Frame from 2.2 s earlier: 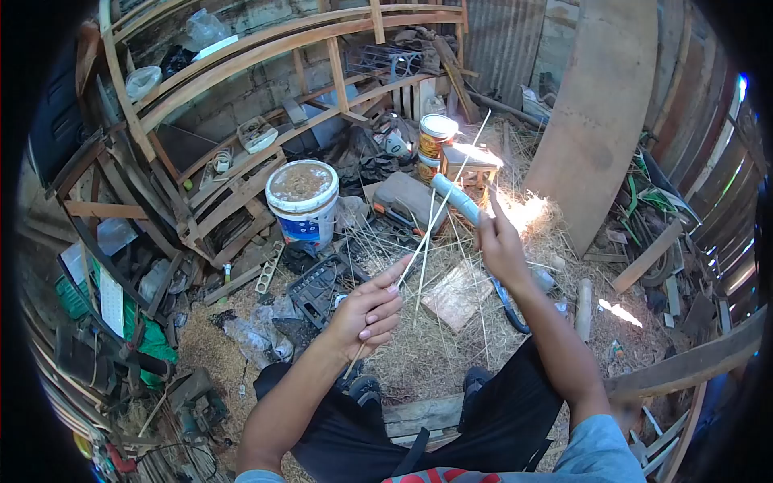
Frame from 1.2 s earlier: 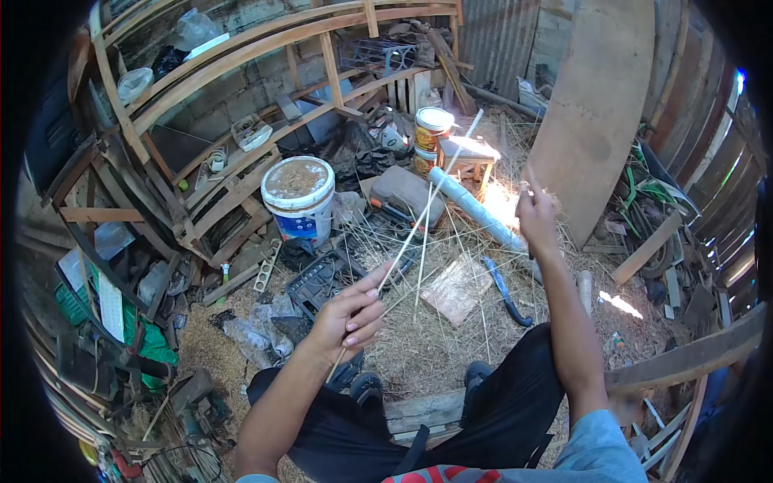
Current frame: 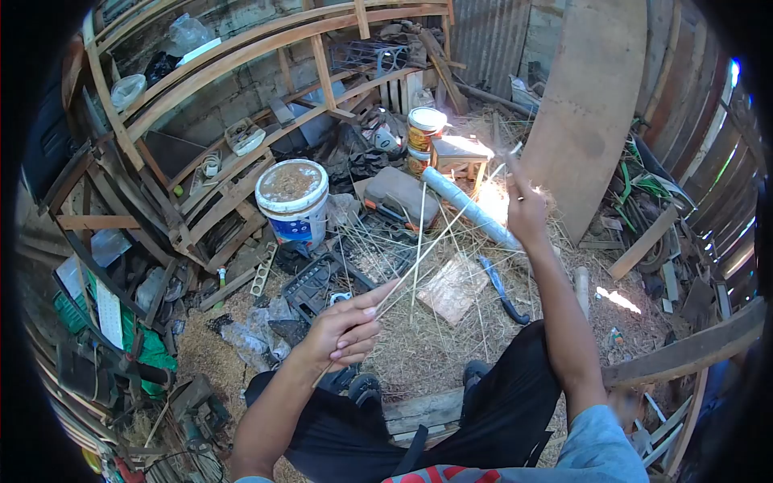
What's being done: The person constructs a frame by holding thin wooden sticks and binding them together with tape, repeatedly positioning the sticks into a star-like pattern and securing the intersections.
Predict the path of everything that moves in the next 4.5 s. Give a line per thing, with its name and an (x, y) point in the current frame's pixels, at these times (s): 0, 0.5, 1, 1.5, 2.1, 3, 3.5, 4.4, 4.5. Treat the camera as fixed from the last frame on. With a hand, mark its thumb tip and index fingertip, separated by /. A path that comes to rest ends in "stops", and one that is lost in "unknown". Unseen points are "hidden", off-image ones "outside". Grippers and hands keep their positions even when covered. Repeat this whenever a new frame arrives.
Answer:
thin bamboo stick: (429, 249) (401, 226) (426, 254) (397, 231) (400, 232) (400, 237) (395, 235) (390, 231) (390, 229)
small knife: (512, 175) (385, 259) (452, 241) (416, 237) (410, 228) (400, 242) (373, 283) (381, 261) (376, 273)
left hand: (371, 314)/(394, 285) (362, 284)/(380, 254) (390, 310)/(417, 278) (370, 291)/(388, 258) (364, 298)/(386, 259) (370, 296)/(390, 259) (373, 287)/(390, 255) (364, 290)/(378, 253) (363, 290)/(378, 253)
right hand: (513, 182)/(512, 158) (419, 282)/(388, 251) (437, 228)/(427, 225) (421, 268)/(409, 226) (429, 252)/(411, 213) (424, 264)/(405, 228) (410, 302)/(378, 271) (413, 289)/(382, 255) (410, 295)/(378, 263)

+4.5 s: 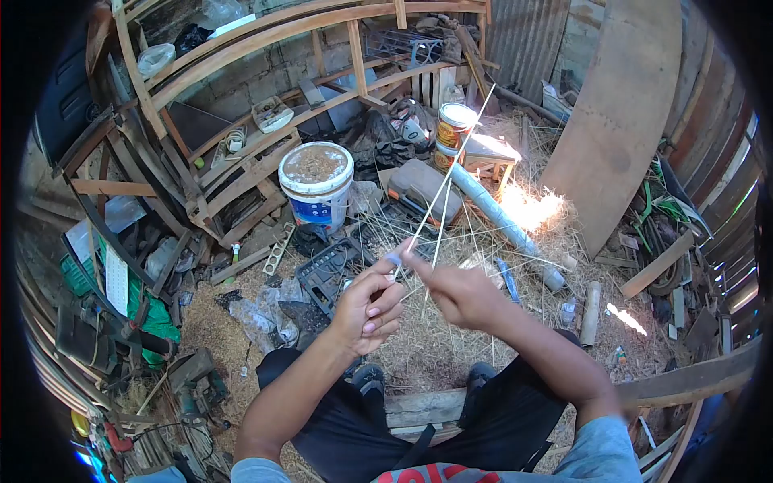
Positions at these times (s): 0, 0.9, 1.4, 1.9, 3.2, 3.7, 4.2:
thin bamboo stick: (424, 221) (424, 225) (443, 229) (440, 218) (448, 233) (473, 241) (423, 216)
small knife: (405, 264) (403, 273) (497, 208) (403, 276) (465, 212) (539, 179) (462, 228)
left hand: (390, 280)/(409, 244) (393, 282)/(413, 247) (400, 292)/(426, 256) (398, 282)/(418, 251) (401, 297)/(428, 259) (403, 311)/(436, 276) (387, 282)/(408, 248)
right hand: (436, 291)/(408, 254) (434, 296)/(408, 260) (497, 211)/(495, 187) (429, 294)/(411, 258) (477, 236)/(467, 198) (539, 193)/(541, 170) (463, 247)/(465, 212)

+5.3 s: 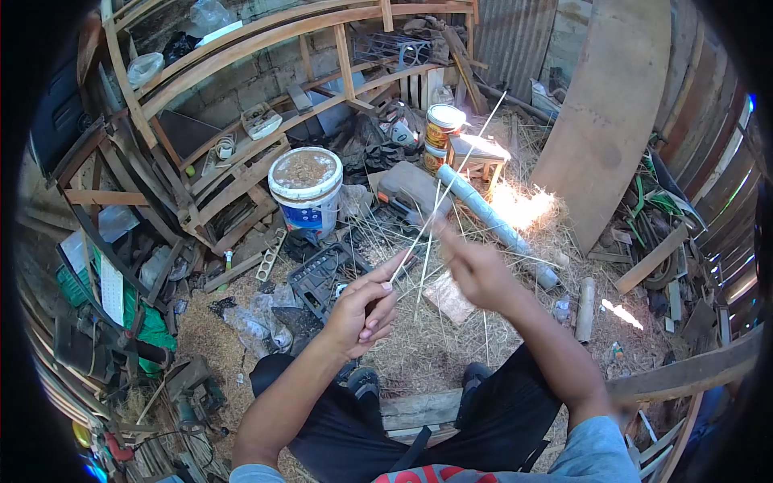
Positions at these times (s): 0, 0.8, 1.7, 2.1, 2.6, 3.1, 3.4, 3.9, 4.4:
thin bamboo stick: (426, 226) (424, 233) (418, 221) (420, 218) (389, 225) (277, 196) (280, 221) (282, 285) (321, 372)
small knife: (436, 229) (440, 211) (414, 233) (384, 285) (459, 232) (430, 289) (432, 282) (437, 277) (452, 231)
left hand: (388, 287)/(406, 256) (383, 291)/(405, 265) (377, 288)/(402, 262) (377, 287)/(396, 259) (376, 270)/(394, 253) (358, 259)/(364, 248) (357, 257)/(363, 246) (356, 332)/(365, 332) (361, 317)/(383, 300)
right hand: (449, 259)/(435, 223) (452, 247)/(442, 206) (438, 263)/(421, 221) (415, 306)/(386, 272) (459, 223)/(455, 227) (400, 282)/(399, 280) (408, 278)/(402, 280) (413, 280)/(412, 287) (448, 243)/(452, 213)

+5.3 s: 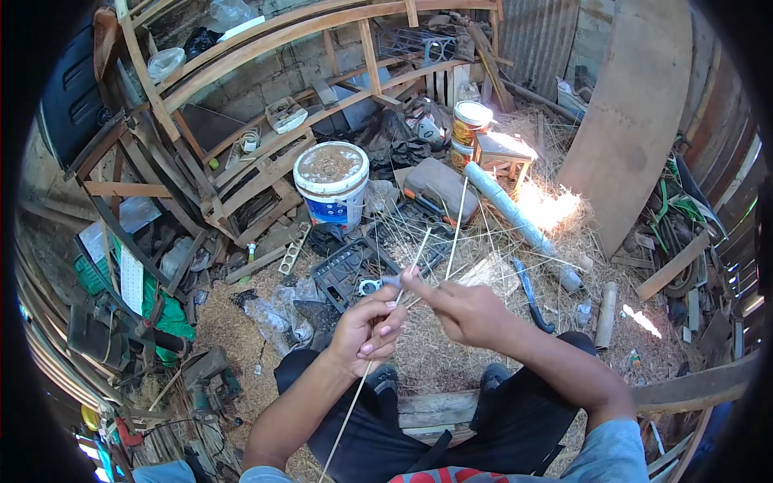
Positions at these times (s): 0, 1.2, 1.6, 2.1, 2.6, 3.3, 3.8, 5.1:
thin bamboo stick: (372, 357) (370, 368) (373, 363) (373, 361) (375, 370) (370, 360) (383, 289) (422, 189)
small knife: (402, 284) (480, 214) (396, 304) (478, 221) (470, 225) (484, 222) (460, 278) (533, 236)
left hand: (390, 305)/(410, 273) (391, 318)/(410, 282) (391, 309)/(406, 279) (392, 311)/(411, 281) (396, 322)/(419, 291) (386, 309)/(408, 280) (381, 205)/(398, 188) (301, 150)/(293, 109)
right hand: (439, 309)/(411, 276) (486, 233)/(482, 194) (435, 325)/(399, 296) (481, 240)/(474, 204) (476, 250)/(466, 212) (483, 229)/(479, 208) (438, 277)/(434, 287) (510, 230)/(513, 232)

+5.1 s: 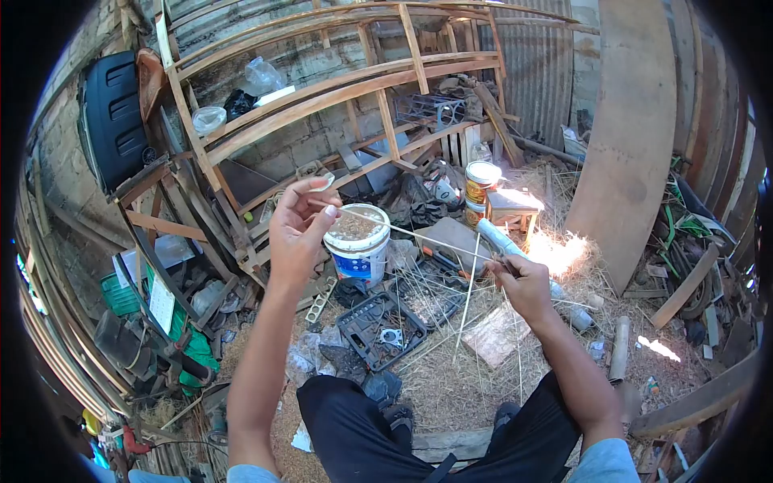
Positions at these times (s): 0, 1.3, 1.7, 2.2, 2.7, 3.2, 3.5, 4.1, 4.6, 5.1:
thin bamboo stick: (417, 235) (447, 244) (461, 263) (496, 264) (479, 279) (442, 256) (441, 260) (430, 258) (463, 281) (439, 264)
small knife: (512, 269) (423, 293) (468, 252) (516, 265) (504, 268) (411, 316) (415, 302) (403, 330) (466, 272) (409, 330)
left hand: (336, 209)/(330, 182) (415, 320)/(430, 297) (420, 332)/(434, 308) (431, 346)/(441, 323) (433, 345)/(451, 326) (408, 327)/(418, 317) (408, 329)/(423, 311) (400, 331)/(418, 305) (425, 347)/(446, 325) (407, 332)/(424, 310)
right hand: (492, 266)/(496, 268) (452, 318)/(430, 288) (480, 279)/(470, 245) (496, 254)/(497, 262) (487, 262)/(479, 269) (440, 336)/(414, 309) (444, 321)/(422, 293) (435, 346)/(406, 323) (471, 274)/(466, 260) (445, 343)/(413, 325)

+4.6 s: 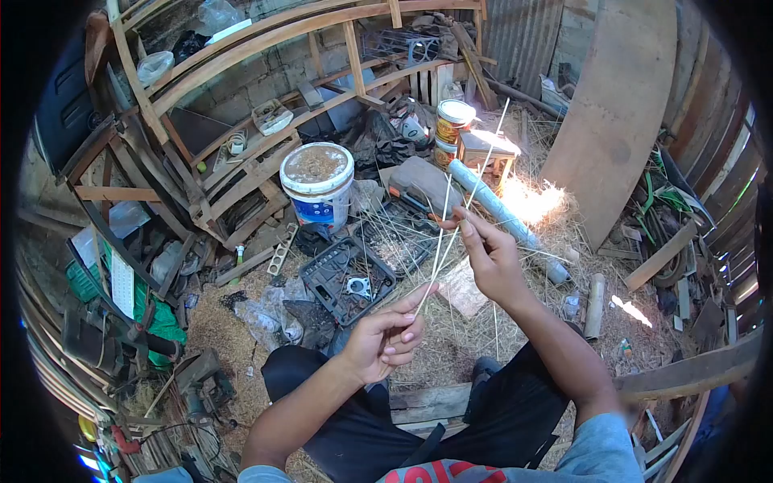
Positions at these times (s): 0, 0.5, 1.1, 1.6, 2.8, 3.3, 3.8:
thin bamboo stick: (454, 235) (424, 214) (433, 227) (452, 237) (418, 209) (400, 218) (290, 206)
small knife: (457, 225) (389, 299) (441, 214) (484, 190) (386, 281) (462, 223) (437, 281)
left hand: (410, 320)/(433, 288) (387, 302)/(405, 270) (392, 310)/(412, 277) (400, 323)/(423, 292) (376, 309)/(392, 273) (380, 292)/(397, 273) (373, 270)/(379, 269)
right hand: (464, 228)/(456, 209) (432, 312)/(394, 293) (466, 244)/(446, 207) (501, 211)/(492, 175) (430, 306)/(395, 277) (462, 234)/(451, 234) (409, 288)/(410, 290)

